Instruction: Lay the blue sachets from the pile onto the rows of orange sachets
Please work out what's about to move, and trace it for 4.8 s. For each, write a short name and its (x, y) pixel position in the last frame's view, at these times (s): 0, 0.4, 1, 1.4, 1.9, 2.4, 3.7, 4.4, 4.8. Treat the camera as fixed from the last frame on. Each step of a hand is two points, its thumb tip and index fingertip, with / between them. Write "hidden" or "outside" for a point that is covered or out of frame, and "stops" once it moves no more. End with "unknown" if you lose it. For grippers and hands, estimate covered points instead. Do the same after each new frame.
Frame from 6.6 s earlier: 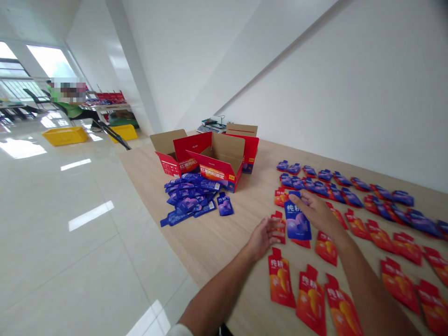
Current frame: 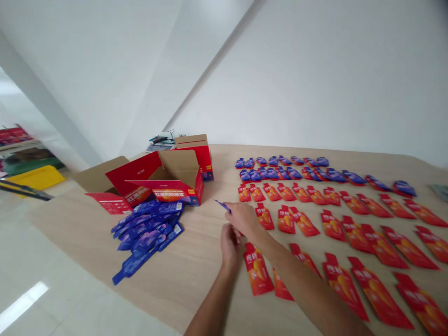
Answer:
blue sachet: (224, 206) (229, 216) (233, 223) (244, 216) (249, 193) (243, 191) stops
left hand: (230, 223)/(236, 226) (231, 220)/(232, 225) (228, 220)/(228, 221) (230, 220)/(234, 224) (220, 217)/(230, 225) (218, 216)/(230, 224) (228, 218)/(231, 228) stops
right hand: (229, 212)/(224, 208) (234, 227)/(232, 229) (238, 225)/(242, 227) (248, 217)/(251, 225) (251, 195)/(255, 202) (245, 191)/(249, 197) (189, 234)/(189, 227) (176, 237)/(182, 228) (176, 234)/(181, 234)

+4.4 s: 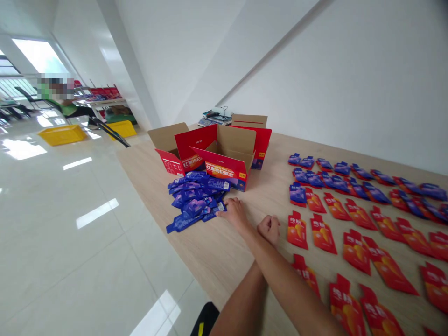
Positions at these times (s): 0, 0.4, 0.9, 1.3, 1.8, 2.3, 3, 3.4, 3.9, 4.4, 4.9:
blue sachet: (214, 212) (216, 212) (271, 204) (276, 215) (283, 216) (328, 197) (319, 197) stops
left hand: (276, 215)/(278, 227) (276, 216)/(278, 227) (269, 210)/(279, 215) (277, 212)/(282, 213) (282, 211)/(290, 215) (276, 209)/(290, 213) (278, 209)/(291, 216) (280, 210)/(290, 216) (281, 210)/(291, 217) (291, 226)/(288, 227) (292, 228)/(292, 229)
right hand: (218, 211)/(224, 205) (219, 209)/(223, 211) (277, 213)/(275, 215) (284, 232)/(289, 226) (292, 226)/(290, 234) (336, 203)/(334, 210) (329, 200)/(328, 202) (325, 203)/(323, 206) (332, 201)/(330, 203) (235, 224)/(232, 214) (220, 198)/(227, 197)

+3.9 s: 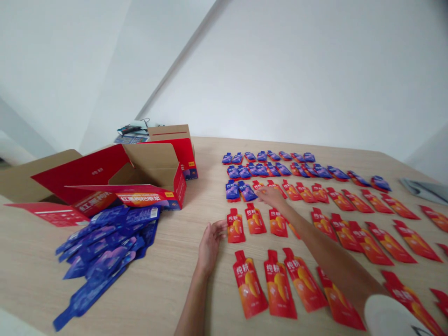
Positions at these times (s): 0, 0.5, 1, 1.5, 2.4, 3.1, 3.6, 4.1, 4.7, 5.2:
blue sachet: hidden hidden hidden (151, 239) (161, 237) (222, 218) (221, 230) (215, 226) (266, 189) (263, 190)
left hand: (211, 222)/(225, 223) (226, 231)/(225, 234) (230, 232)/(232, 232) (228, 233)/(232, 233) (233, 236)/(235, 237) (207, 227)/(216, 221) (228, 234)/(227, 227) (217, 226)/(224, 222) (228, 228)/(229, 227) (222, 226)/(227, 228)
right hand: (256, 192)/(256, 193) (166, 263)/(163, 251) (150, 235)/(161, 228) (148, 251)/(159, 231) (164, 242)/(167, 235) (233, 207)/(230, 200) (221, 221)/(216, 215) (224, 238)/(230, 236) (273, 193)/(273, 199) (268, 192)/(272, 198)

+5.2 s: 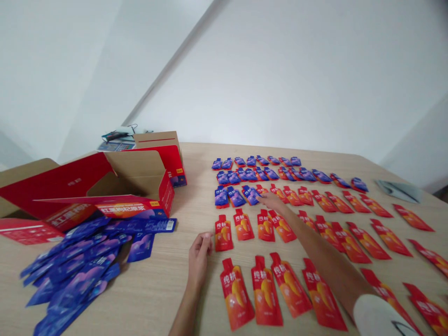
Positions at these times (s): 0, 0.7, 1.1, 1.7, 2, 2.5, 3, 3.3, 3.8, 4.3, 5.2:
blue sachet: (141, 246) (141, 246) (141, 246) (141, 246) (141, 246) (141, 251) (168, 233) (202, 223) (188, 246) (203, 244) (268, 193)
right hand: (257, 197)/(260, 203) (256, 198)/(257, 199) (256, 194)/(258, 190) (150, 282)/(148, 266) (130, 271)/(137, 249) (136, 265)/(132, 264) (182, 230)/(178, 228) (217, 222)/(214, 221) (201, 263)/(192, 260) (213, 257)/(218, 259) (273, 198)/(278, 202)

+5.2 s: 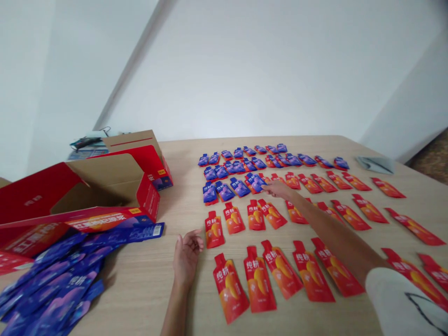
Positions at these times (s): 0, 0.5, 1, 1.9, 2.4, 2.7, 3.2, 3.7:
blue sachet: (146, 232) (146, 232) (146, 232) (146, 232) (146, 232) (140, 239) (156, 230) (267, 177)
left hand: (180, 235)/(200, 232) (183, 234)/(201, 232) (185, 233)/(202, 232) (192, 232)/(203, 233) unknown
right hand: (260, 187)/(266, 191) (257, 187)/(262, 191) (258, 188)/(260, 188) (257, 185)/(259, 180) (153, 259)/(149, 246) (149, 246)/(151, 234) (166, 228)/(170, 231) (270, 179)/(271, 187)

